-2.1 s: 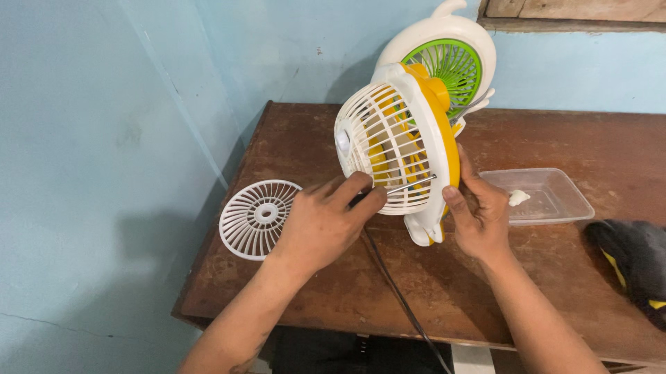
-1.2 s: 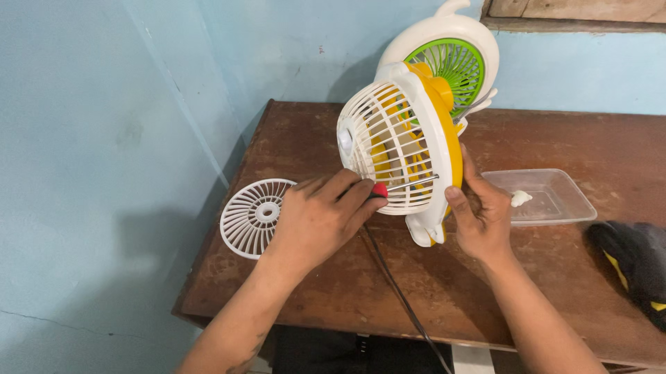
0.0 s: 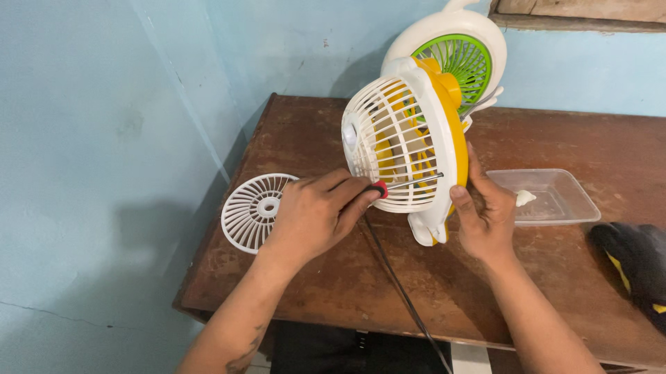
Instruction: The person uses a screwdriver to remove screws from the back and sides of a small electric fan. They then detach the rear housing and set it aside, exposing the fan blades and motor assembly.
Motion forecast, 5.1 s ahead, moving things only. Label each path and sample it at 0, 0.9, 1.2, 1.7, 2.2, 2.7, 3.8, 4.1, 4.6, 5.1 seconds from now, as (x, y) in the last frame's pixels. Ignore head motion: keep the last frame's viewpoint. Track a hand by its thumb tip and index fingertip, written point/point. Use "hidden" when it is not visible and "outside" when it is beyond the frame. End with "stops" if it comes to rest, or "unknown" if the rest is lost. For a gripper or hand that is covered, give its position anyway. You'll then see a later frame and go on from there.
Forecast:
screwdriver with red and black handle: (381, 190) (380, 193) (380, 189) (376, 189) (374, 192) (373, 193) (396, 221) (442, 229) (496, 236) (398, 248)
small metal screw: (440, 175) (439, 175) (438, 173) (438, 174) (438, 175) (439, 176) (469, 207) hidden hidden hidden
left hand: (377, 196)/(368, 184) (374, 213)/(369, 182) (378, 197)/(369, 177) (372, 200)/(361, 185) (371, 207)/(364, 183) (370, 208)/(363, 188) (395, 236)/(385, 212) (441, 241)/(430, 225) (497, 248)/(491, 222) (398, 255)/(403, 243)
right hand: (453, 185)/(467, 147) (453, 184)/(467, 148) (452, 184)/(468, 146) (452, 185)/(469, 147) (453, 185)/(468, 147) (453, 184)/(468, 145) (476, 192)/(479, 190) (536, 192)/(536, 182) (535, 215)/(521, 198) (461, 217)/(470, 174)

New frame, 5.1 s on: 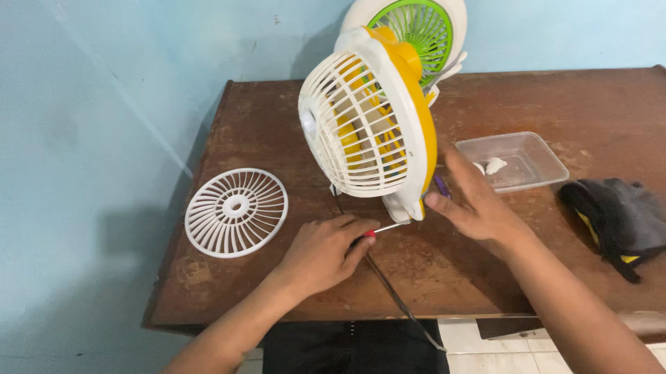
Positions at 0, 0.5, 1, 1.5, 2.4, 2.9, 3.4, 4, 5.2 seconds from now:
screwdriver with red and black handle: (370, 234) (357, 222) (358, 227) (359, 226) (363, 223) (363, 219) (358, 221) stops
left hand: (371, 240)/(375, 228) (358, 232)/(363, 215) (359, 234)/(364, 218) (358, 234)/(364, 220) (368, 227)/(361, 229) (368, 229)/(357, 219) (364, 230)/(353, 218) (364, 231)/(356, 222) (364, 235)/(352, 218)
right hand: (430, 195)/(434, 149) (413, 186)/(417, 160) (418, 217)/(421, 170) (415, 216)/(417, 169) (415, 209)/(417, 177) (425, 198)/(417, 162) (419, 203)/(411, 165) (420, 203)/(409, 167) (417, 201)/(407, 169)

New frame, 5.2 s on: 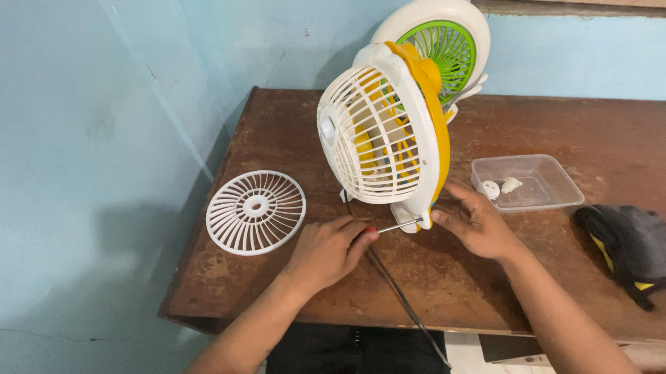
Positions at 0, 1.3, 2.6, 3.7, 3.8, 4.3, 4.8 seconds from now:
screwdriver with red and black handle: (371, 232) (372, 232) (368, 234) (357, 226) (358, 226) (389, 244) (409, 228)
left hand: (378, 242)/(368, 224) (375, 245)/(366, 227) (373, 250)/(365, 222) (361, 237)/(346, 227) (361, 237)/(347, 227) (385, 251)/(385, 234) (406, 235)/(408, 219)
right hand: (433, 212)/(425, 180) (434, 213)/(426, 179) (432, 215)/(425, 180) (427, 226)/(423, 216) (429, 223)/(424, 212) (453, 205)/(445, 191) (427, 223)/(428, 216)

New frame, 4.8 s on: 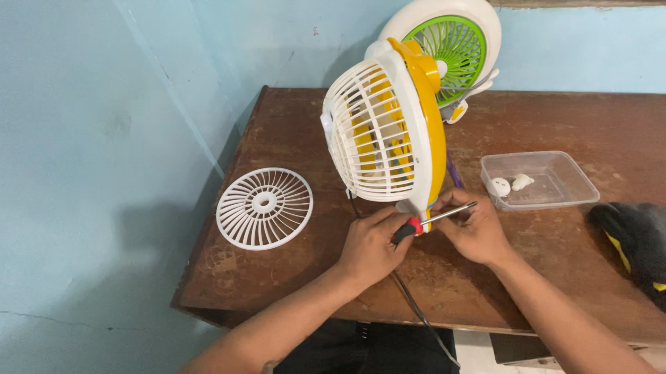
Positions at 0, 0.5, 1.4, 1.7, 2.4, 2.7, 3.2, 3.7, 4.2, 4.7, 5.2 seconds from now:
yellow and white electric fan: (387, 130) (391, 129) (385, 128) (385, 128) (385, 128) (393, 128) (398, 128) (400, 127) (395, 127) (392, 129) (374, 124)
screwdriver with red and black handle: (415, 225) (418, 220) (427, 230) (454, 241) (424, 261) (362, 242) (368, 226) (368, 227) (365, 223) (367, 227) (377, 218)
left hand: (413, 233)/(414, 217) (422, 232)/(415, 221) (433, 238)/(425, 231) (469, 248)/(459, 232) (422, 274)/(424, 249) (358, 251)/(365, 232) (362, 234)/(370, 220) (361, 236)/(368, 221) (362, 233)/(361, 220) (368, 236)/(362, 216) (379, 231)/(374, 215)
right hand: (435, 220)/(436, 213) (436, 218)/(432, 212) (444, 236)/(444, 223) (506, 214)/(505, 204) (486, 215)/(485, 174) (418, 216)/(427, 179) (430, 203)/(430, 177) (427, 205)/(431, 178) (412, 237)/(419, 199) (405, 229)/(414, 194) (425, 208)/(458, 159)

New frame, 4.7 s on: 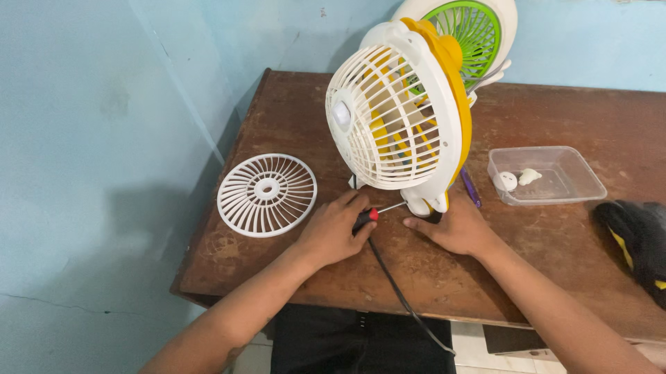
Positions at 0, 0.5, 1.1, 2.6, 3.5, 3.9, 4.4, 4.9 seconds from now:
yellow and white electric fan: (401, 115) (383, 109) (394, 113) (400, 124) stops
screwdriver with red and black handle: (373, 215) (384, 206) (384, 185) (371, 176) (367, 183) (370, 186) stops
left hand: (373, 224)/(367, 204) (386, 219)/(381, 203) (389, 198)/(382, 176) (377, 185)/(368, 176) (368, 196)/(359, 176) (369, 184)/(372, 185) (371, 195)/(366, 182) (380, 200)/(368, 178)
right hand: (410, 219)/(420, 183) (432, 197)/(470, 148) (443, 161)/(486, 135) (423, 157)/(449, 107) (415, 166)/(441, 114) (417, 164)/(441, 111) (428, 160)/(442, 118) (446, 151)/(437, 126)

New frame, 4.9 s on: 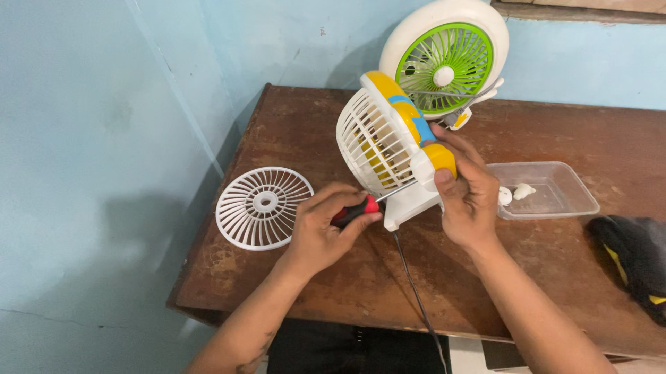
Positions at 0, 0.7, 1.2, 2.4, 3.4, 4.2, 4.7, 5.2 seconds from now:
left hand: (377, 216)/(366, 196) (384, 217)/(376, 204) (384, 216)/(375, 200) (384, 205)/(381, 207) (373, 211)/(369, 199) (383, 220)/(374, 201) (372, 202)/(375, 206) (380, 213)/(369, 196)
right hand: (439, 171)/(430, 147) (448, 166)/(434, 147) (447, 165)/(434, 143) (454, 162)/(432, 144) (448, 165)/(429, 145) (414, 168)/(436, 135) stops

